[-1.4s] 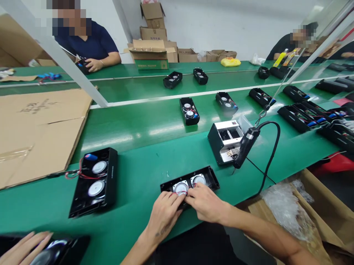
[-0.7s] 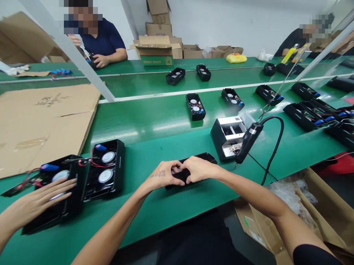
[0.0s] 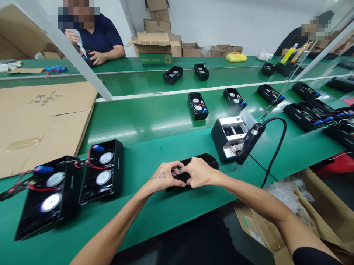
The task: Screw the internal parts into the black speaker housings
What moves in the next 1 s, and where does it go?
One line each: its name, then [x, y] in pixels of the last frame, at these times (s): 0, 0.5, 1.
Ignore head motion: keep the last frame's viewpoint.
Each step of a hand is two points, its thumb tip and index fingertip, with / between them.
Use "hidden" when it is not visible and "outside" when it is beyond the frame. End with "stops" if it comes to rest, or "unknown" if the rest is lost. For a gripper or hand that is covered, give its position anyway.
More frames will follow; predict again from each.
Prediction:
black speaker housing: [192, 170] [192, 179] [191, 179]
black electric screwdriver: [250, 144] [250, 144] [273, 149]
left hand: [184, 185]/[183, 172] [184, 194]/[187, 190] [186, 191]/[187, 186]
right hand: [188, 181]/[183, 177] [243, 148]/[255, 139] [255, 145]/[260, 144]

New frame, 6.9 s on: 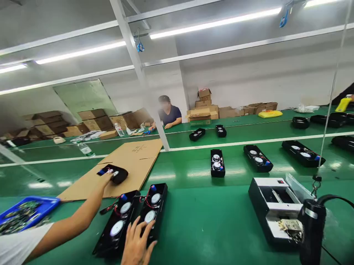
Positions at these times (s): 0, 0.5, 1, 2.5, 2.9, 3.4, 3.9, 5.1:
black speaker housing: [152, 212] [185, 233] [232, 256] [233, 252] [232, 251] [233, 252] [234, 238] [233, 238]
left hand: [150, 235]/[155, 220] [200, 244]/[203, 232] unknown

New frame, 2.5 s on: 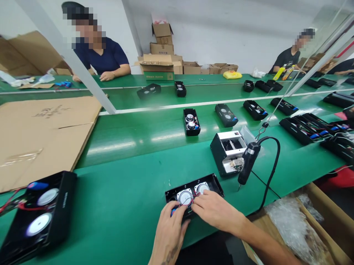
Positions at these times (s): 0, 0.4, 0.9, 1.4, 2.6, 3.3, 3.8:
black speaker housing: [195, 196] [194, 196] [195, 196] [196, 186] [195, 187] [194, 188] [195, 194]
black electric screwdriver: [248, 163] [248, 163] [248, 163] [248, 163] [248, 163] [248, 163] [257, 170]
left hand: [180, 215]/[185, 205] [180, 215]/[189, 206] [183, 212]/[188, 209] [187, 202]/[184, 190] [187, 200]/[183, 187] [186, 203]/[183, 192] [187, 207]/[189, 204]
right hand: [195, 209]/[196, 212] [199, 212]/[195, 212] [199, 211]/[194, 213] [191, 204]/[188, 196] [191, 198]/[190, 195] [198, 187]/[194, 176] [243, 167]/[248, 162]

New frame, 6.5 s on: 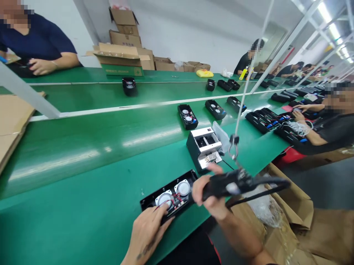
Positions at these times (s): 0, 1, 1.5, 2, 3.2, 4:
black electric screwdriver: [221, 186] [228, 184] [224, 186] [221, 188] [253, 182] [250, 195]
left hand: [169, 215]/[168, 206] [182, 205]/[183, 204] [182, 206]/[182, 206] [182, 206]/[183, 204] [183, 214]/[179, 219] [194, 227]/[185, 216]
right hand: [207, 180]/[211, 166] [206, 186]/[211, 178] unknown

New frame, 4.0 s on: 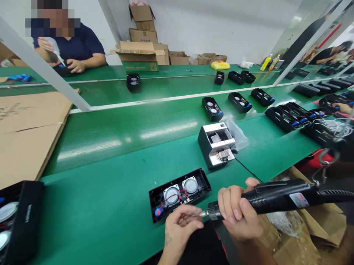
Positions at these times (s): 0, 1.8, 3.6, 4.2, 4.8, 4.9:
black speaker housing: [180, 194] [177, 194] [150, 114] stops
black speaker housing: hidden [66, 209] [91, 210] [178, 201] [174, 198] [175, 197]
black electric screwdriver: [265, 199] hidden [231, 152] stops
left hand: [201, 221]/[193, 209] [173, 205]/[181, 196] [123, 212]/[122, 204] [147, 220]/[150, 218] [158, 214]/[163, 214] [158, 214]/[163, 215]

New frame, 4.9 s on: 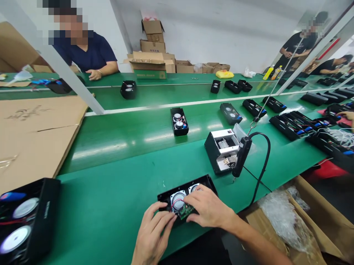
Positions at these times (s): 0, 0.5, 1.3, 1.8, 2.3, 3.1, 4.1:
black speaker housing: [187, 199] [186, 198] [188, 197] [187, 189] [188, 188] [189, 197] [192, 194]
black electric screwdriver: [242, 156] [242, 156] [242, 156] [242, 156] [242, 156] [242, 156] [245, 149]
left hand: [170, 215]/[175, 216] [175, 219]/[176, 213] [176, 218]/[186, 212] [177, 207]/[180, 194] [179, 203]/[178, 189] [177, 215]/[183, 212] [182, 208]/[186, 209]
right hand: [185, 219]/[184, 203] [193, 202]/[185, 203] [193, 223]/[186, 219] [187, 206]/[183, 203] [185, 201]/[181, 194] [237, 162]/[248, 153] [229, 153]/[235, 152]

